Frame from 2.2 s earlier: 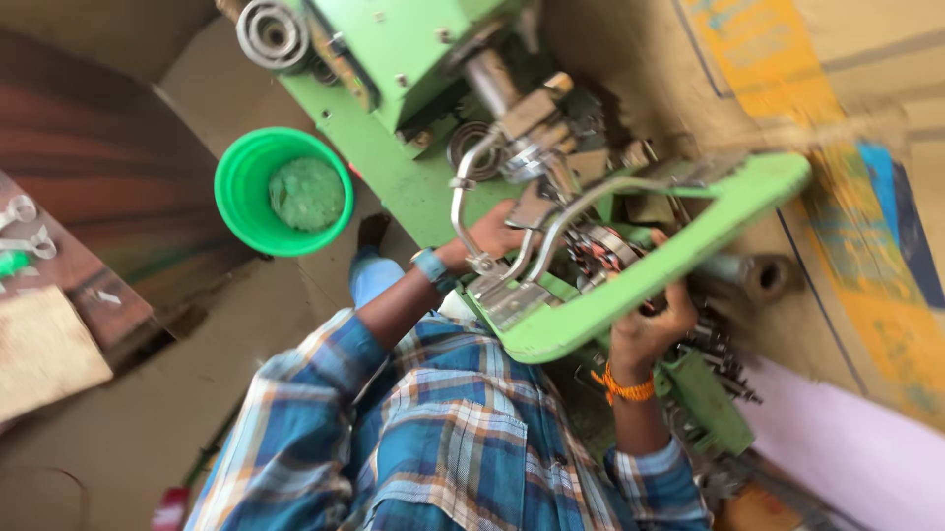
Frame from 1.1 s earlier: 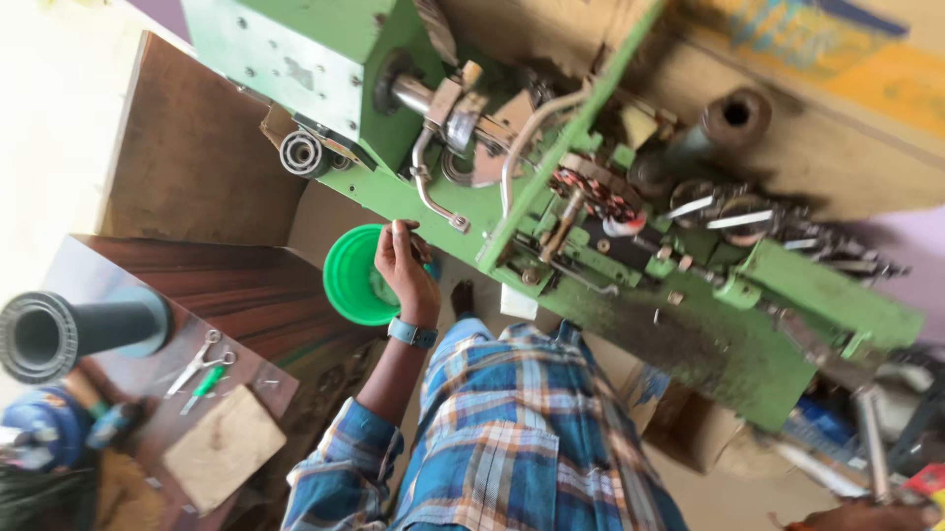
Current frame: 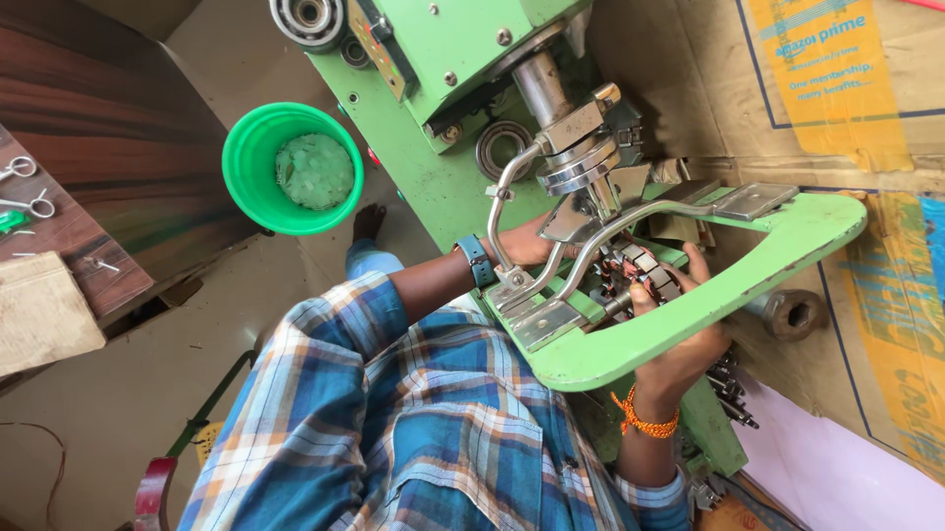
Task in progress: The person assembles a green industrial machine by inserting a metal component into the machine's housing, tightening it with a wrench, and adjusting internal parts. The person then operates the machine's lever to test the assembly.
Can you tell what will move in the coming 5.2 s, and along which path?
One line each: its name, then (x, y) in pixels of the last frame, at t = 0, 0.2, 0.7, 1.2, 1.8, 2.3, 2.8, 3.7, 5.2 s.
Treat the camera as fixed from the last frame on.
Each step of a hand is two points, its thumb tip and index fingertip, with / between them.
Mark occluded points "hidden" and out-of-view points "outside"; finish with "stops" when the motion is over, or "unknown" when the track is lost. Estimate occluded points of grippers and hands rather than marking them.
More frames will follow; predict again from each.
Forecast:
round metal winding head: (586, 184) (583, 189) (605, 172) (610, 180) (599, 192) (597, 190) (581, 174) (575, 149) (588, 441)
copper-wound stator on shaft: (635, 276) (638, 280) (645, 274) (658, 278) (653, 285) (647, 285) (636, 304) stops
left hand: (585, 255)/(597, 207) (583, 262)/(590, 195) (600, 242)/(609, 221) (604, 250)/(618, 207) (601, 258)/(614, 209) (598, 259)/(606, 204) (536, 204)/(550, 171) (578, 161)/(579, 120) (540, 443)/(586, 393)
right hand: (632, 285)/(660, 264) (630, 288)/(655, 270) (658, 309)/(695, 272) (632, 314)/(694, 278) (675, 316)/(684, 319) (662, 308)/(691, 288) (699, 377)/(745, 359) (684, 481)/(679, 475) (543, 433)/(579, 382)

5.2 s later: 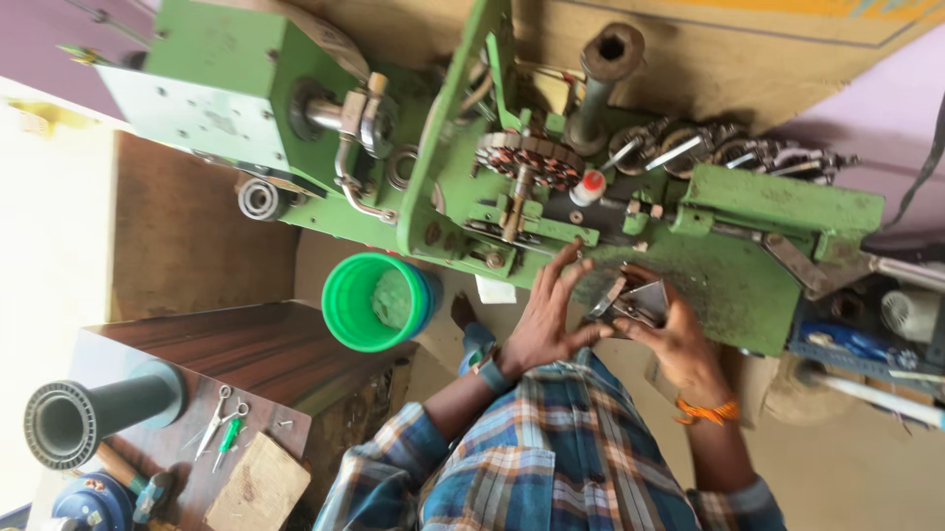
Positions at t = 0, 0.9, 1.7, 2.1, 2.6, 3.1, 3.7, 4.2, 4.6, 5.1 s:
round metal winding head: (628, 299) (583, 276) (585, 287) (580, 292) (582, 297) (572, 294) (605, 297) (574, 296) (589, 301) (580, 303)
hex key: hidden hidden (635, 327) (598, 339) (603, 334) (586, 312) (630, 272) (615, 286) (616, 297) (616, 312)
left hand: (606, 337)/(586, 262) (565, 296)/(582, 262) (575, 299)/(576, 270) (561, 311)/(568, 277) (585, 316)/(588, 283) (579, 308)/(576, 276) (599, 278)/(594, 262) (564, 299)/(562, 268) (585, 328)/(600, 291) (583, 334)/(605, 289)
right hand: (615, 331)/(621, 269) (632, 292)/(639, 279) (637, 313)/(636, 307) (601, 310)/(594, 313) (605, 312)/(592, 325) (602, 308)/(594, 308) (634, 300)/(658, 280) (629, 295)/(647, 280) (694, 294)/(697, 281) (637, 322)/(631, 312)

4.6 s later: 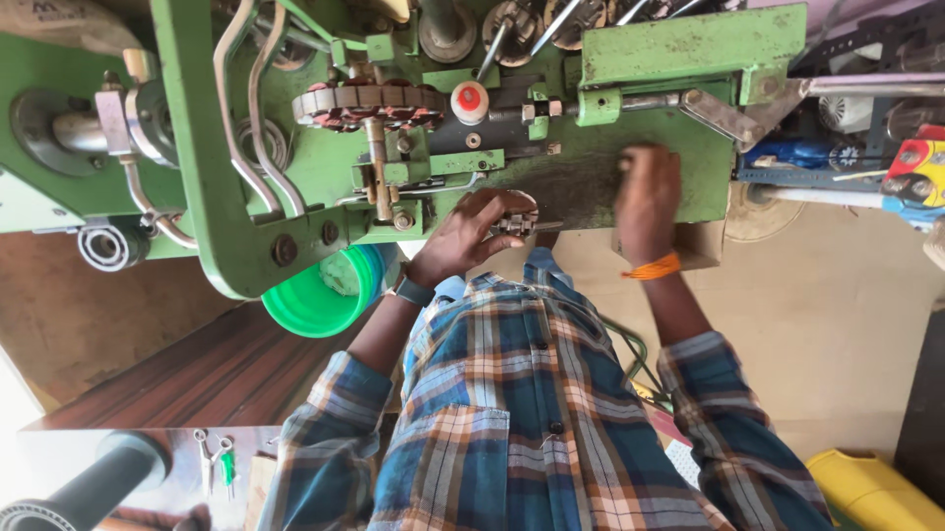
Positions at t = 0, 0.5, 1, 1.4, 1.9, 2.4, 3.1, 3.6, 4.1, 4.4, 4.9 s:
round metal winding head: (515, 218) (509, 221) (507, 219) (508, 218) (511, 226) (510, 218) (506, 224) (502, 214) (499, 210) (519, 202) (482, 209)
hex key: (545, 200) (551, 214) (543, 213) (553, 212) (548, 216) (552, 218) (553, 212) (546, 206) (588, 188) hidden hidden
dark flat metal blade: hidden hidden hidden hidden hidden hidden (557, 223) (568, 217) (580, 210) (586, 207) (510, 228)
left hand: (520, 248)/(523, 204) (522, 253)/(530, 198) (516, 250)/(526, 204) (517, 243)/(525, 204) (513, 251)/(530, 209) (516, 244)/(532, 207) (511, 247)/(527, 207) (510, 240)/(519, 197) (511, 237)/(519, 195) (520, 220)/(519, 199) (482, 216)/(484, 199)
right hand: (625, 167)/(624, 153) (575, 218)/(567, 209) (570, 216)/(558, 209) (579, 218)/(558, 212) (562, 226)/(571, 232) (566, 234)/(560, 257) (577, 217)/(563, 207) (567, 198)/(564, 210) (569, 186)/(567, 179) (561, 201)/(566, 197) (505, 224)/(517, 219)

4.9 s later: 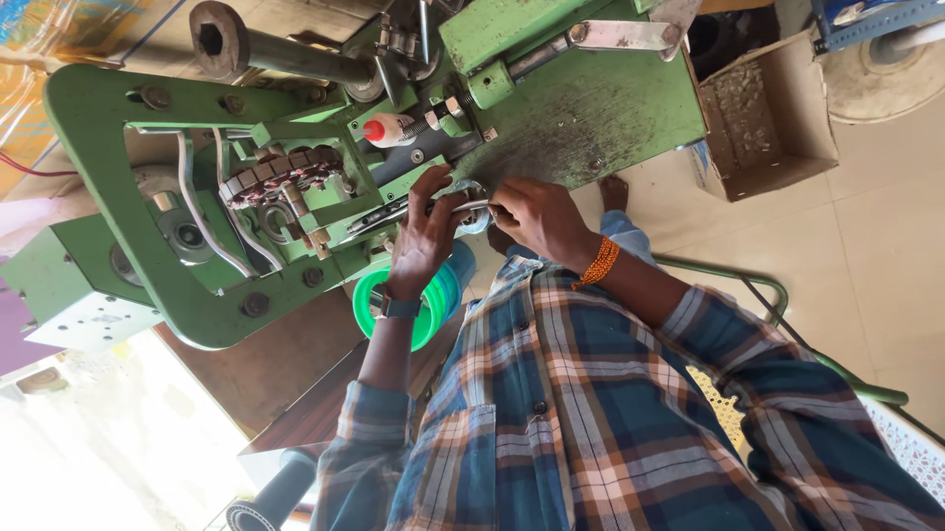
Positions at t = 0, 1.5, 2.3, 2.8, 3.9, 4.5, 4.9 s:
round metal winding head: (465, 207) (465, 180) (489, 195) (498, 193) (497, 192) (501, 190) (506, 192)
hex key: hidden hidden (480, 165) (480, 165) (480, 165) (539, 166) (548, 172)
dark flat metal blade: (502, 214) (511, 205) (539, 176) (552, 175) (554, 179) (546, 137) (551, 189)
left hand: (468, 213)/(462, 197) (485, 168)/(461, 175) (507, 220)/(474, 183) (519, 208)/(489, 180) (521, 209)/(494, 175) (522, 206)/(499, 174) (528, 212)/(507, 176)
right hand: (495, 213)/(503, 205) (502, 202)/(509, 188) (522, 183)/(513, 169) (535, 180)/(526, 168) (535, 182)/(526, 169) (569, 139)/(554, 119) (595, 164)/(587, 166)

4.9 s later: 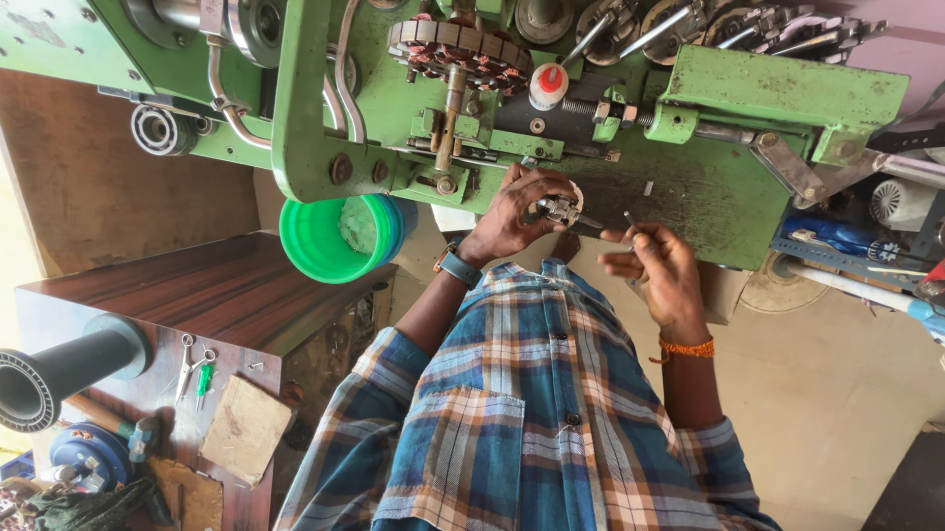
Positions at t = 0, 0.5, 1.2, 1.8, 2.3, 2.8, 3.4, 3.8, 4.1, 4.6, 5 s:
round metal winding head: (560, 207) (558, 204) (548, 205) stops
hex key: (631, 223) (578, 215) (594, 218) (591, 217) (597, 219) (593, 222) hidden hidden hidden hidden hidden
dark flat metal blade: (589, 229) (605, 231) (617, 238) (606, 240) (579, 231) (581, 230) (639, 214) (601, 246) (576, 231) stops
left hand: (564, 235)/(573, 195) (565, 233)/(573, 196) (549, 233)/(556, 197) (549, 234)/(555, 196) (551, 234)/(556, 196) (549, 234)/(556, 196) (554, 234)/(557, 197) (546, 229)/(549, 192) (542, 228)/(546, 190) (543, 229)/(547, 192) (553, 229)/(556, 192)
right hand: (639, 235)/(629, 231) (591, 224)/(592, 218) (605, 230)/(612, 219) (596, 231)/(604, 224) (605, 238)/(600, 219) (615, 218)/(612, 199) (654, 225)/(643, 225) (596, 245)/(588, 242) (590, 238)/(586, 233) (588, 242)/(588, 233) (600, 232)/(588, 212)

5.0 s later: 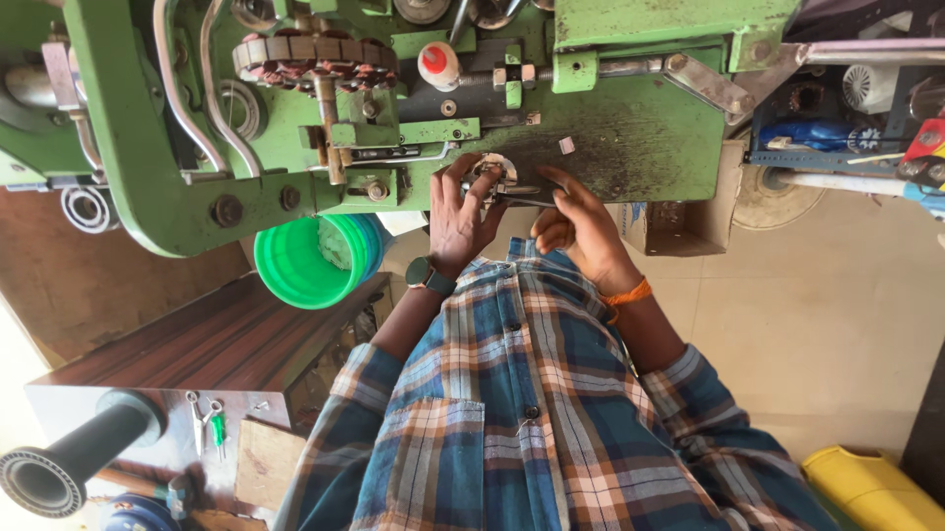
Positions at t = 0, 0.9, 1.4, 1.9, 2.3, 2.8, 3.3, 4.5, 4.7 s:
hex key: hidden hidden (561, 181) hidden hidden hidden hidden (564, 205) (537, 214)
left hand: (508, 204)/(496, 167) (505, 197)/(495, 166) (497, 204)/(467, 148) (494, 205)/(481, 159) (493, 206)/(481, 160) (508, 197)/(479, 157) (518, 201)/(484, 166) (498, 200)/(476, 170) (496, 199)/(475, 170)
right hand: (555, 196)/(540, 177) (556, 200)/(561, 170) (585, 177)/(589, 169) (557, 196)/(560, 187) (551, 203)/(552, 196) (552, 210)/(554, 193) (560, 207)/(561, 195) (574, 193)/(569, 184) (543, 195)/(536, 191)

